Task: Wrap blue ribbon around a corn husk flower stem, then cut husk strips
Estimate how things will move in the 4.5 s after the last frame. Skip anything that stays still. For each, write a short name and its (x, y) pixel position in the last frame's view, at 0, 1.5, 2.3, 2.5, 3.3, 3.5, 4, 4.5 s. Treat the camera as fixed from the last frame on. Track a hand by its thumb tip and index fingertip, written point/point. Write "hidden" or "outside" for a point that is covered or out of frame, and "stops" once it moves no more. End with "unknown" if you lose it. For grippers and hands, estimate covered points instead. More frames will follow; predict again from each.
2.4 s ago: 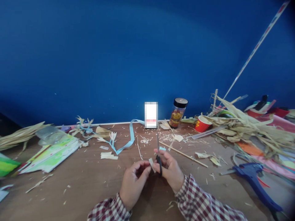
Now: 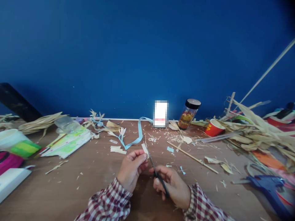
black-handled scissors: (156, 172) (159, 167) (167, 163) (166, 173) (162, 176) (160, 169) (155, 171) (156, 172)
small pale corn husk strip: (145, 150) (145, 150) (146, 153) (147, 156) (145, 150) stops
left hand: (149, 155)/(145, 153) (148, 154)/(145, 154) (149, 158)/(147, 155) (151, 163)/(150, 159) (148, 156)/(146, 152) (146, 155)/(144, 153) (146, 155)/(144, 153) (148, 154)/(146, 154)
right hand: (154, 180)/(149, 173) (164, 170)/(153, 169) (162, 174)/(160, 155) (158, 182)/(161, 158) (155, 182)/(155, 162) (155, 177)/(152, 166) (155, 181)/(150, 174) (155, 181)/(150, 176)

